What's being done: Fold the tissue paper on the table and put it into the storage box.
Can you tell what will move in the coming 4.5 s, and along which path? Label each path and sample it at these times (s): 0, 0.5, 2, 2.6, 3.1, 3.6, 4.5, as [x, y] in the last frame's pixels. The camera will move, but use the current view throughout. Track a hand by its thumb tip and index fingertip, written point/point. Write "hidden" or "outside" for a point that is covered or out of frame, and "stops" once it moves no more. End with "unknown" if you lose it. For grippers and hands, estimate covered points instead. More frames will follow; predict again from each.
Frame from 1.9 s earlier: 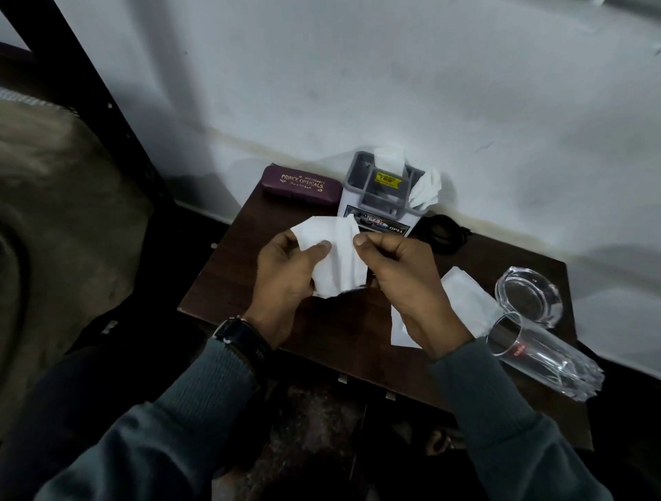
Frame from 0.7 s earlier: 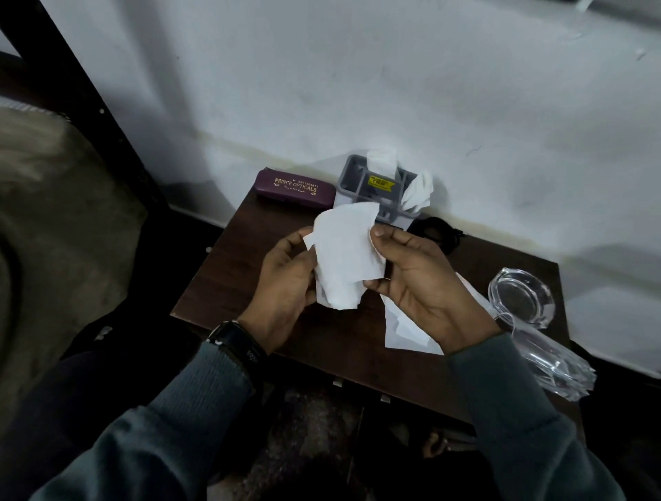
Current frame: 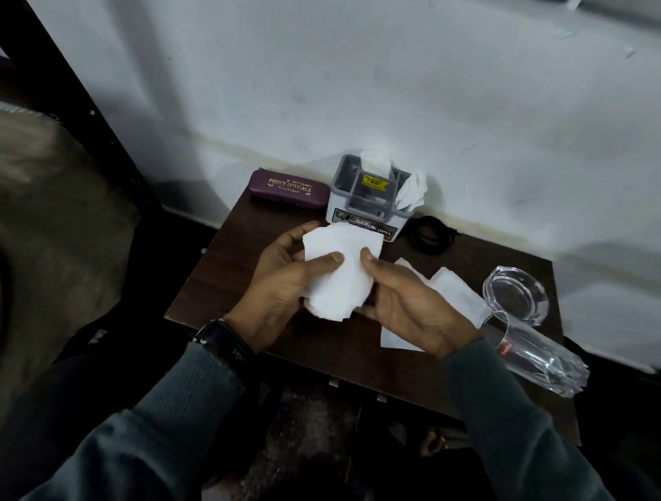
small bunch of white tissues: [341, 269] [348, 276] [355, 175] [347, 173] stops
larger stack of white tissues: [434, 303] [434, 303] [434, 303] [434, 303] [380, 310] [369, 311] [374, 297]
left hand: [340, 261]/[321, 230] [336, 272]/[319, 226] [318, 247]/[306, 235] [338, 256]/[330, 247] [347, 280]/[342, 260] [342, 298]/[334, 271] [307, 286]/[311, 263]
right hand: [358, 253]/[337, 253] [365, 282]/[360, 263] [380, 159]/[381, 143] [439, 278]/[441, 267] [364, 322]/[371, 301] [388, 306]/[396, 292] [380, 289]/[382, 288]

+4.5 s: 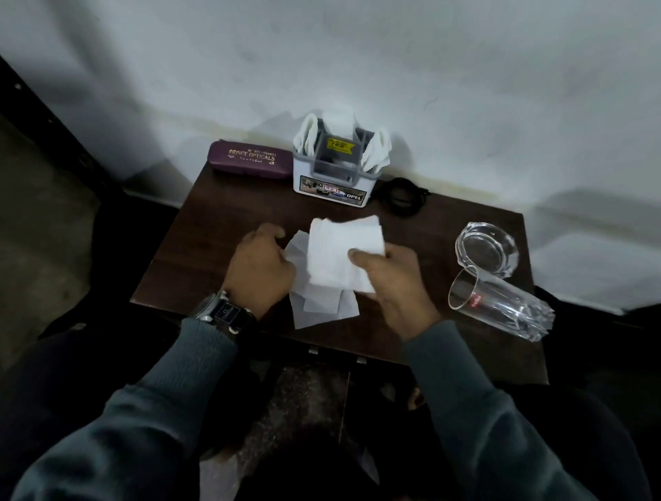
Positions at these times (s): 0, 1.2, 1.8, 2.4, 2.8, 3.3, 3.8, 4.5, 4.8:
larger stack of white tissues: [339, 260] [327, 275] [403, 237] [369, 263] [352, 243] [331, 243] [349, 251] [358, 253] [356, 260]
left hand: [276, 257]/[279, 235] [314, 278]/[287, 238] [350, 280]/[333, 234] [365, 255]/[356, 241] [338, 238]/[334, 225] [321, 235]/[313, 225] [338, 247]/[346, 229] [347, 255]/[338, 232] [357, 250]/[354, 229]
right hand: [350, 254]/[352, 253] [326, 261]/[335, 239] [413, 232]/[415, 219] [376, 250]/[369, 234] [394, 236]/[373, 229] [410, 238]/[407, 222] [370, 242]/[365, 237] [399, 237]/[411, 209] [364, 248]/[347, 244]

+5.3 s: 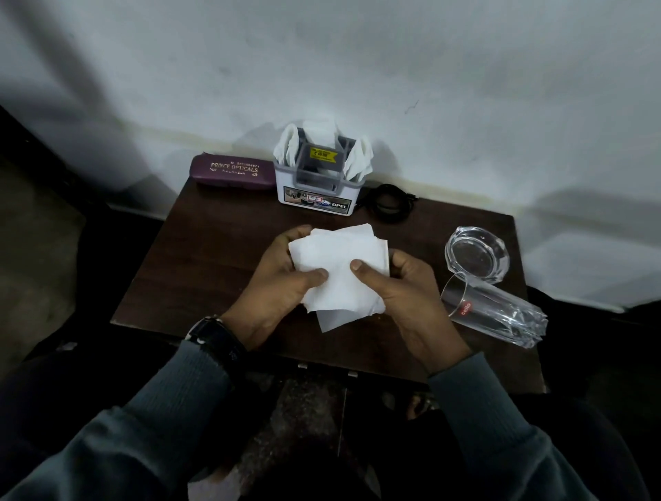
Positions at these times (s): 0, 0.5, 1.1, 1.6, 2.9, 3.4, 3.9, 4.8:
larger stack of white tissues: [341, 270] [337, 272] [345, 289] [335, 273] [342, 289] [332, 290] [336, 287] [344, 270]
left hand: [326, 275]/[313, 233] [314, 255]/[304, 225] [337, 273]/[321, 239] [327, 261]/[311, 233] [319, 288]/[298, 249] [317, 296]/[297, 251] [318, 292]/[296, 247] [333, 261]/[321, 224]
right hand: [352, 264]/[358, 255] [361, 255]/[358, 253] [368, 248]/[363, 250] [354, 258]/[361, 247] [359, 280]/[361, 278] [341, 285]/[348, 271] [339, 278]/[342, 279] [362, 256]/[361, 244]

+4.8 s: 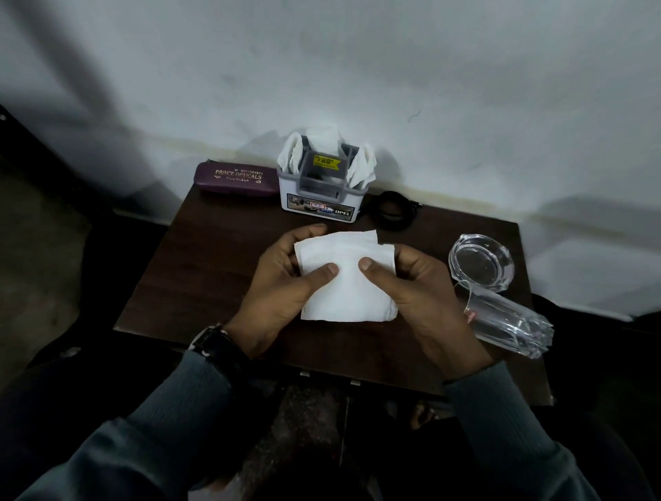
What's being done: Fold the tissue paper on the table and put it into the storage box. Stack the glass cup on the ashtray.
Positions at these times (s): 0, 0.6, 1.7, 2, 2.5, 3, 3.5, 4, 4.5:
larger stack of white tissues: [347, 278] [353, 277] [360, 278] [354, 281] [351, 269] [332, 149] [315, 167] [317, 170] [321, 177]
left hand: [336, 268]/[324, 232] [346, 268]/[334, 237] [312, 254]/[325, 233] [341, 276]/[325, 245] [331, 266]/[324, 237] [283, 231]/[271, 222] [274, 227]/[259, 219] [281, 230]/[267, 220] [287, 236]/[276, 225]
right hand: [365, 264]/[364, 251] [368, 257]/[366, 252] [381, 282]/[377, 271] [375, 285]/[367, 270] [356, 272]/[371, 244] [336, 141]/[335, 86] [321, 167]/[300, 127] [324, 175]/[304, 140] [332, 181]/[315, 142]

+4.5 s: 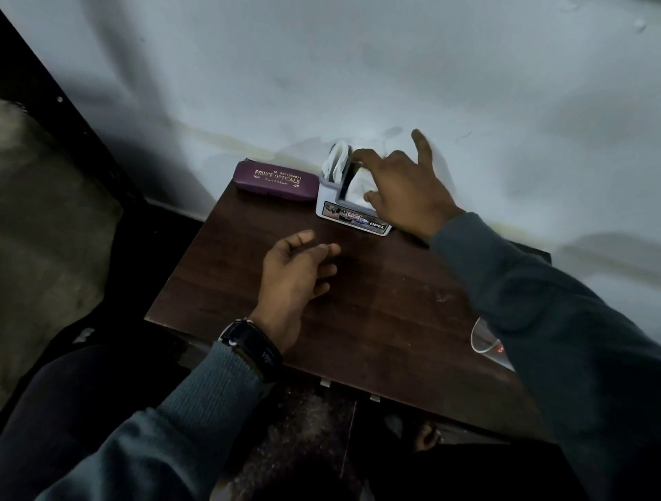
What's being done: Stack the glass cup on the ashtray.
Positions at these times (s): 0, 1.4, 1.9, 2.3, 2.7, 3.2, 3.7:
clear glass ashtray: hidden [526, 295] [509, 267] [489, 249] [513, 253] stops
clear glass cup with red label: [495, 345] [495, 345] [495, 345] [495, 345] [495, 345] [498, 335] [520, 214]
left hand: [325, 244]/[314, 232] [531, 351]/[499, 317] [503, 331]/[481, 299] [484, 320]/[470, 296] [470, 311]/[464, 293] [455, 327]/[437, 289] [457, 311]/[443, 279]
right hand: [373, 193]/[361, 153] [519, 287]/[552, 261] [476, 275]/[522, 242] [458, 259]/[496, 231] [522, 358]/[519, 282] [516, 367]/[516, 314] [528, 222]/[569, 202]

